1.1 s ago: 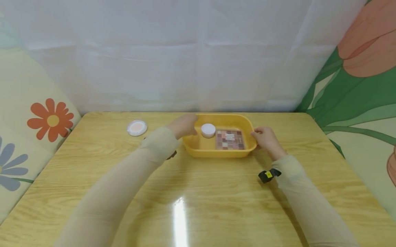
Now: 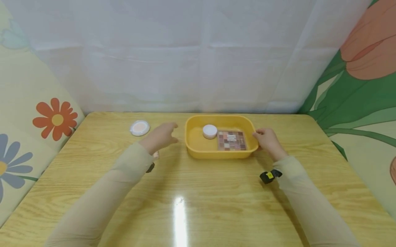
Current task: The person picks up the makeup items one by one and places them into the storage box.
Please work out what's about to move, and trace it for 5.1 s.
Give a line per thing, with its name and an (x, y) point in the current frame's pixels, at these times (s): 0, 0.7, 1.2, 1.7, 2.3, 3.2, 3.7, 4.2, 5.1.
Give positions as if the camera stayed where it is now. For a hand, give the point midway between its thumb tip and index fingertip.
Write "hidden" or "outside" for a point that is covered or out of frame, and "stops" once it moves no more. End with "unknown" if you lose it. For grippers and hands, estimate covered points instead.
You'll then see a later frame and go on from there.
left hand: (178, 133) (167, 137) (161, 136) (156, 135) (151, 133) (144, 128) (143, 127) (142, 128) (141, 129)

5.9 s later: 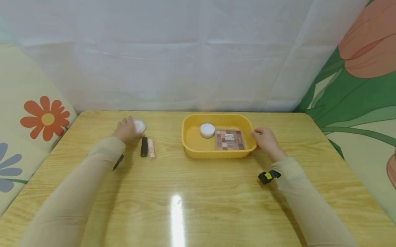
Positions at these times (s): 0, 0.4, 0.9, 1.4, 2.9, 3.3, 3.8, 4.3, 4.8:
round pink powder compact: (137, 126) (137, 127) (138, 126) (138, 128) (139, 128) (140, 129) (138, 129) (141, 130) (145, 131)
left hand: (137, 126) (138, 126) (138, 125) (140, 128) (141, 131) (142, 132) (141, 132) (143, 134) (147, 136)

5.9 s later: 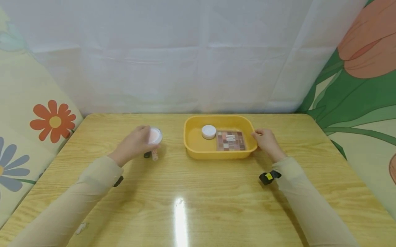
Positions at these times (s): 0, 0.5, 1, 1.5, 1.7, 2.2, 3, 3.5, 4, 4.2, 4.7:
round pink powder compact: (153, 136) (157, 137) (160, 136) (166, 136) (168, 135) (175, 134) (183, 132) (189, 133) (193, 132) (194, 132) (200, 133)
left hand: (156, 141) (160, 141) (164, 139) (169, 139) (171, 138) (178, 139) (186, 136) (191, 137) (194, 136) (194, 136) (201, 137)

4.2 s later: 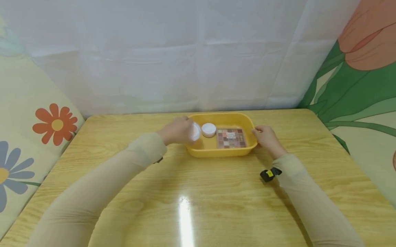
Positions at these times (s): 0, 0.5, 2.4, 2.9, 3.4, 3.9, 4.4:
round pink powder compact: (193, 131) (199, 132) hidden hidden hidden (205, 145) (205, 145)

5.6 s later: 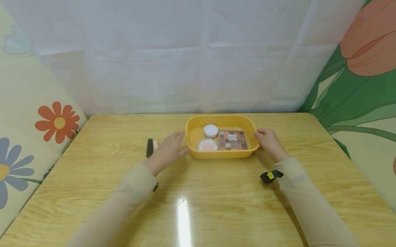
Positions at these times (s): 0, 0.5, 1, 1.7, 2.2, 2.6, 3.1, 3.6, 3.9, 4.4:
left hand: (190, 141) (181, 142) (172, 142) (163, 143) (158, 144) (156, 152) (152, 148) (150, 150) (145, 152) (144, 153)

